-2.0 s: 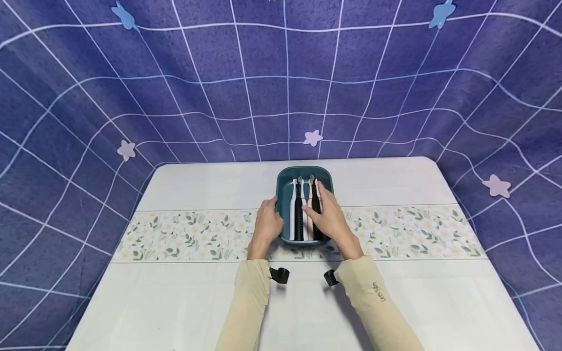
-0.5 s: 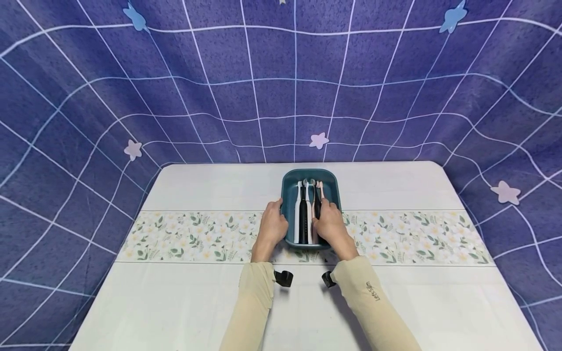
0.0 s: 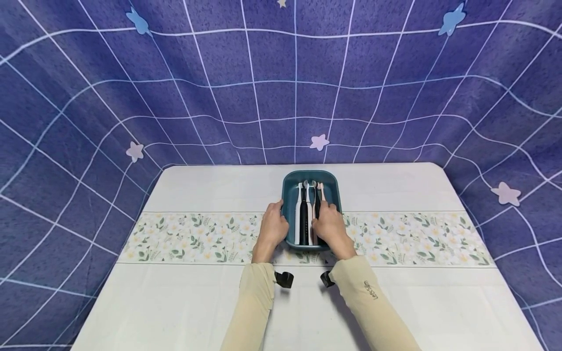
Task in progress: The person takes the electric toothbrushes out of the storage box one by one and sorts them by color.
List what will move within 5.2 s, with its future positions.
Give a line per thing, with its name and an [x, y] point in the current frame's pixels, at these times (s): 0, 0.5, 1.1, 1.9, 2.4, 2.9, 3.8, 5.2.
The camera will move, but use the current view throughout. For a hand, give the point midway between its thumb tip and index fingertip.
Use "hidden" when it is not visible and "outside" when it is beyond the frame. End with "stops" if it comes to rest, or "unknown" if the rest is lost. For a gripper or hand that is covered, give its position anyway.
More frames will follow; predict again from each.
black electric toothbrush with dark bristles: [318, 211] [318, 205] [320, 196] [327, 192] [331, 190] [337, 189] [355, 183] [366, 186]
right hand: [313, 209] [312, 202] [315, 197] [322, 191] [327, 188] [332, 185] [351, 181] [362, 186]

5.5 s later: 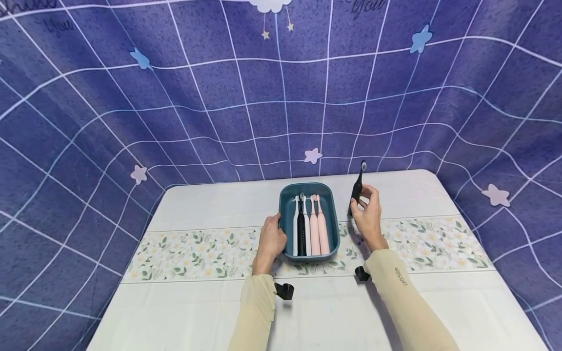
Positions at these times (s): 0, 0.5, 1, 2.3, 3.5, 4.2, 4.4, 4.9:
right hand: [353, 193] [352, 191] [351, 192] [353, 196] [357, 194] [346, 197] [341, 197] [326, 198]

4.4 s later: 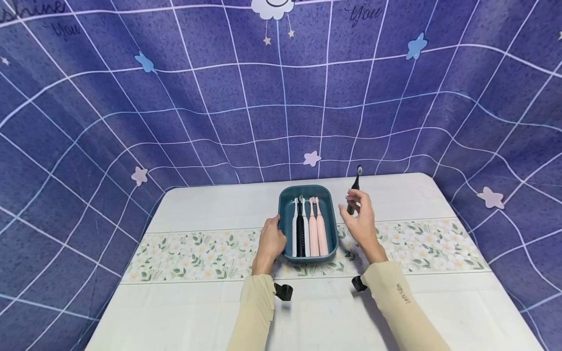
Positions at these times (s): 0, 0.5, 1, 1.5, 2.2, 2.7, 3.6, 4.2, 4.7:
right hand: [340, 198] [325, 199] [316, 202] [310, 205] [304, 211] [301, 215] [295, 221] [293, 220] [288, 222]

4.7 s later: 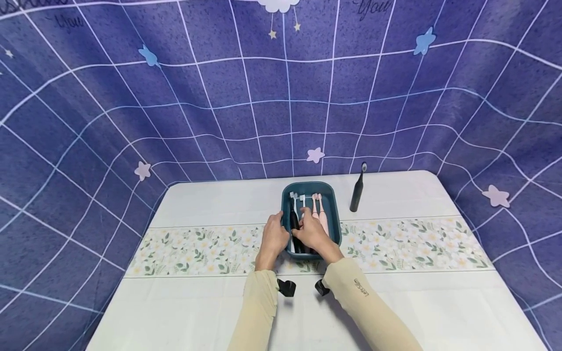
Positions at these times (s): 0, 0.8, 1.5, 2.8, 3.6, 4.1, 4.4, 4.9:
black electric toothbrush with white bristles: [295, 223] [296, 222] [301, 218] [319, 201] [341, 193] [357, 194] [365, 197] [372, 195]
right hand: [291, 219] [290, 222] [296, 214] [313, 204] [335, 196] [351, 198] [359, 200] [366, 199]

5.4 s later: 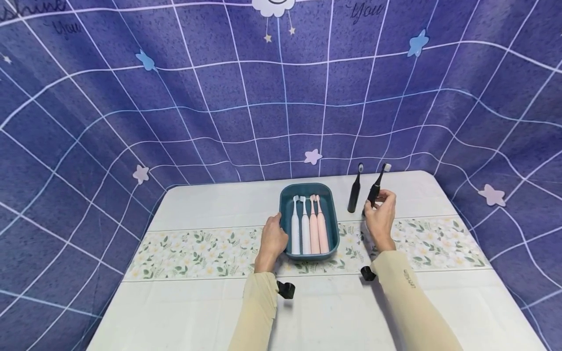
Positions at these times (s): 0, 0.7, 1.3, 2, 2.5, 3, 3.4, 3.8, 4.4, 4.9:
right hand: [370, 197] [371, 195] [369, 197] [379, 198] [373, 198] [354, 200] [332, 203] [313, 208] [298, 218] [292, 218]

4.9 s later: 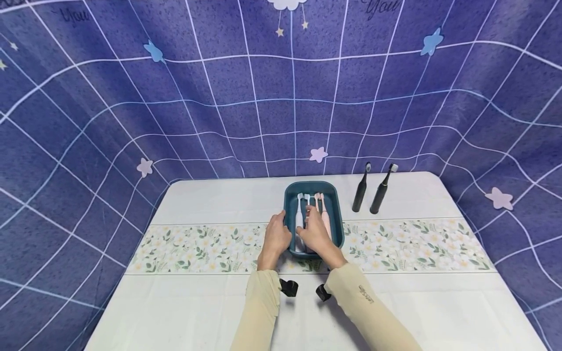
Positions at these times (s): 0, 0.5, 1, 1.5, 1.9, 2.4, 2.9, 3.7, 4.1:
white electric toothbrush: [299, 225] [298, 225] [297, 225] [295, 222] [294, 220] [297, 218] [301, 212] [311, 202] [319, 198]
right hand: [297, 216] [291, 218] [288, 214] [290, 214] [287, 216] [291, 212] [295, 207] [305, 200] [313, 197]

